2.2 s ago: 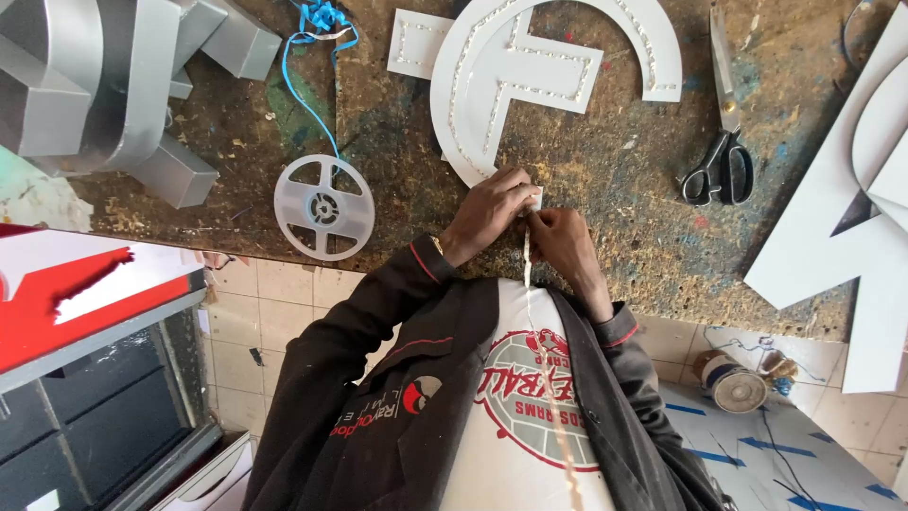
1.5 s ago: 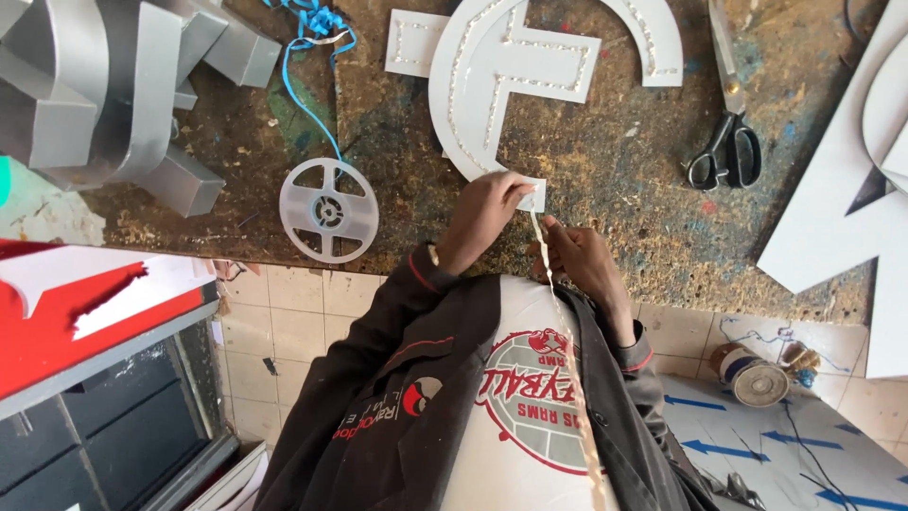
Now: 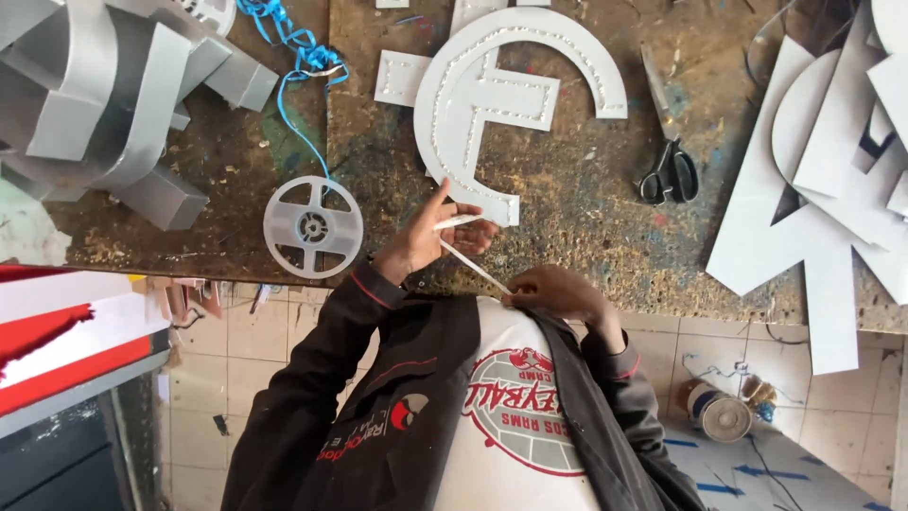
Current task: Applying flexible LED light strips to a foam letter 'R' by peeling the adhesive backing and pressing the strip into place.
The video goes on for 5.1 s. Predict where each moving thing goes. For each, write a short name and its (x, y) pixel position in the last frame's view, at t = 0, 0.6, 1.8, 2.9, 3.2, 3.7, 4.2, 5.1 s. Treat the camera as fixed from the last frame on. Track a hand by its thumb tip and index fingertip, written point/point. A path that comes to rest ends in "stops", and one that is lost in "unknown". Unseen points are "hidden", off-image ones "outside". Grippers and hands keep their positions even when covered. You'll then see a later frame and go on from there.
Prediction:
white flexible LED strip: (465, 258) (407, 255) (419, 213) (414, 163) (404, 164) (406, 153) (419, 164) (413, 169)
left hand: (445, 175)/(481, 212) (400, 184)/(431, 213) (378, 216)/(387, 213) (378, 152)/(392, 158) (384, 159)/(388, 155) (388, 133)/(384, 144) (403, 152)/(390, 149) (396, 160)/(381, 158)
right hand: (503, 304)/(503, 296) (486, 247)/(484, 241) (501, 227)/(500, 203) (496, 210)/(496, 208) (497, 203)/(497, 200) (497, 202)/(496, 196) (500, 203)/(508, 191) (498, 205)/(502, 201)

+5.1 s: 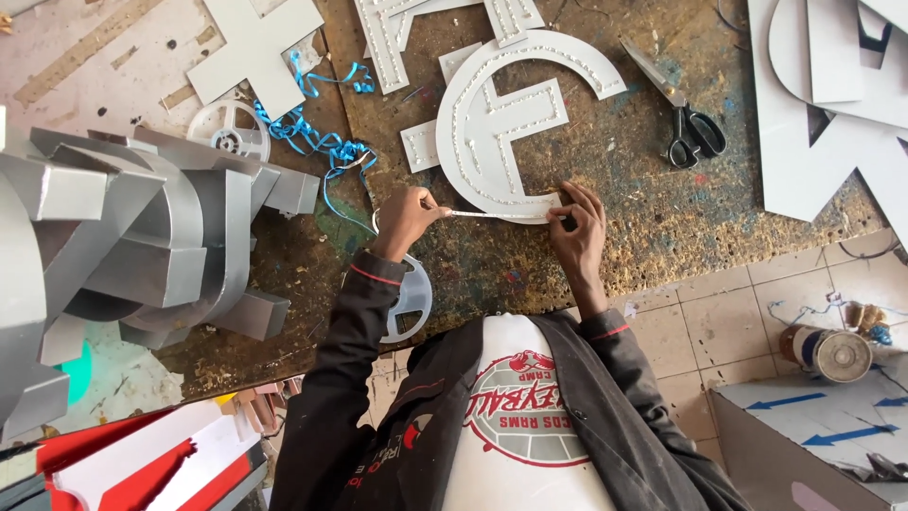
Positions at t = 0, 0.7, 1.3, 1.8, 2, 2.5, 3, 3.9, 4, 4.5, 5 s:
white flexible LED strip: (463, 214) (465, 203) (464, 203) (464, 210) (464, 208) (463, 193) (465, 188) (481, 196) (470, 189) (463, 184) (478, 194)
left hand: (447, 212)/(433, 215) (451, 200)/(439, 199) (451, 201)/(442, 200) (448, 209)/(440, 208) (448, 207)/(439, 204) (454, 196)/(444, 194) (454, 183)/(444, 183) (474, 184)/(473, 186) (460, 175)/(456, 178) (453, 175)/(445, 174) (474, 190)/(467, 189)
right hand: (548, 219)/(551, 214) (544, 215)/(550, 211) (537, 236)/(553, 213) (521, 241)/(554, 204) (507, 246)/(540, 209) (496, 246)/(516, 209) (497, 227)/(507, 193) (499, 221)/(510, 192) (498, 223)/(511, 192) (502, 211)/(510, 192) (502, 211)/(503, 208)

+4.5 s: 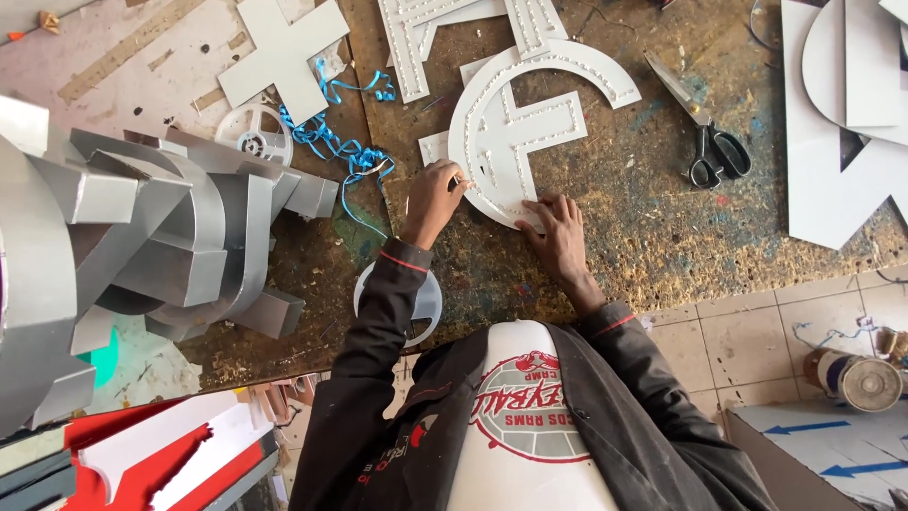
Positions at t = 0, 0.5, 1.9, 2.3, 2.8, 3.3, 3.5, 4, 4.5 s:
white C-shaped foam letter: (465, 101) (465, 101) (465, 101) (465, 101) (471, 113) (462, 124) (460, 125) (464, 124) (456, 125)
white flexible LED strip: (478, 194) (493, 205) (473, 188) (472, 186) (475, 192) (537, 227) (545, 223) (552, 217) (557, 236)
left hand: (469, 185)/(461, 183) (489, 203)/(481, 201) (471, 179)/(455, 181) (469, 184)/(454, 182) (472, 192)/(462, 190) (540, 228)/(541, 227) (555, 226)/(541, 220) (549, 216)/(544, 214) (500, 220)/(497, 212)
right hand: (517, 223)/(525, 204) (516, 222)/(518, 219) (507, 223)/(512, 209) (501, 224)/(506, 197) (516, 234)/(519, 196) (610, 200)/(583, 178) (615, 196)/(589, 172) (596, 217)/(606, 168) (602, 213)/(609, 166)

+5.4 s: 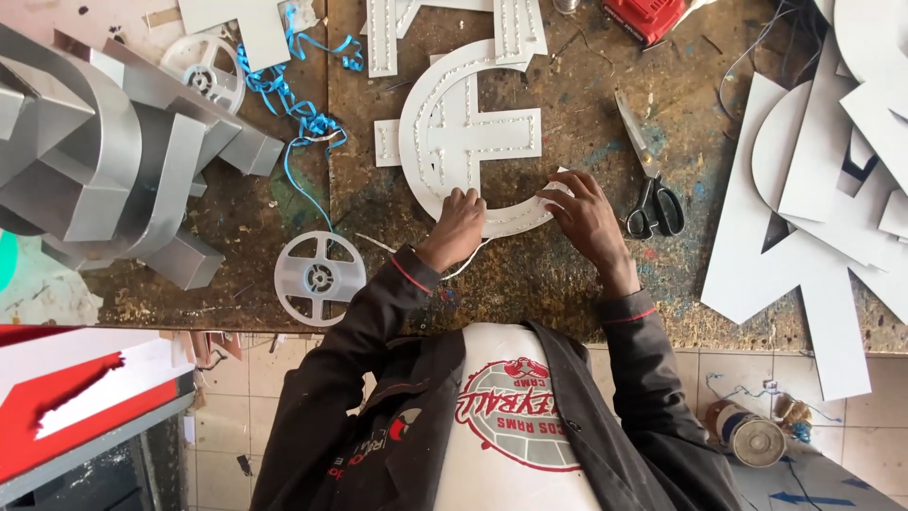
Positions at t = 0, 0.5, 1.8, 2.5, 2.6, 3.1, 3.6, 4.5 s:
left hand: (476, 224)/(477, 224) (482, 218)/(481, 217) (473, 221)/(480, 211) (445, 205)/(445, 201) (446, 204)/(444, 203) (461, 215)/(455, 216) (466, 215)/(456, 217) (471, 218)/(467, 208)
right hand: (545, 205)/(539, 196) (526, 211)/(525, 207) (514, 219)/(521, 214) stops

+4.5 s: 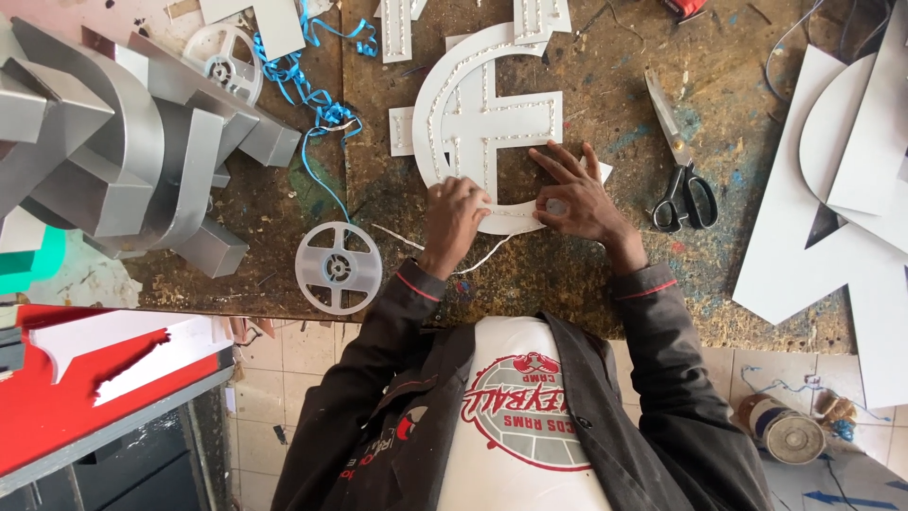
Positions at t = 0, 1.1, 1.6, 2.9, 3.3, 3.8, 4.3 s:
white flexible LED strip: (499, 243) (524, 218) (529, 216) (545, 213) (548, 215) (560, 209) (553, 214)
left hand: (487, 209)/(483, 199) (517, 216)/(517, 218) (507, 235)/(525, 211) (515, 237)/(540, 204) (527, 230)/(533, 207) (552, 211)/(542, 201) (545, 210)/(541, 206)
right hand: (533, 217)/(541, 212) (535, 212)/(544, 205) (533, 211)/(541, 205) (558, 198)/(554, 197) (578, 175)/(582, 167) (572, 185)/(573, 181) (551, 211)/(552, 198)

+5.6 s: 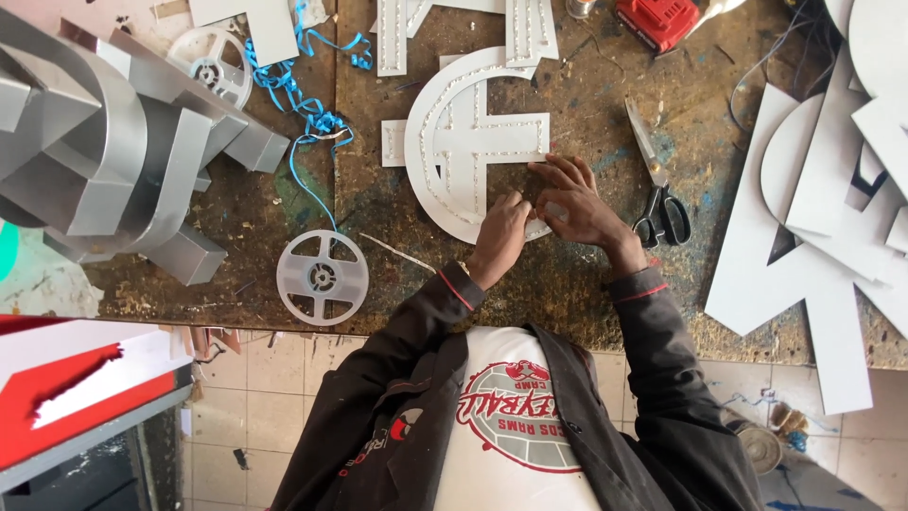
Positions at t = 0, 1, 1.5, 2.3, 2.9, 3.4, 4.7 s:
white flexible LED strip: (533, 223) (494, 253) (511, 248) (501, 246) (515, 254) (485, 236) (516, 228)
left hand: (527, 220)/(527, 217) (492, 245)/(480, 242) (506, 252)/(500, 254) (491, 250)/(485, 252) (510, 263)/(507, 260) (482, 261)/(474, 243) (513, 239)/(507, 222)
right hand: (539, 219)/(539, 212) (569, 220)/(563, 212) (562, 226)/(584, 195) (566, 228)/(580, 194) (544, 230)/(570, 197) (545, 227)/(568, 197) (549, 207)/(552, 204)

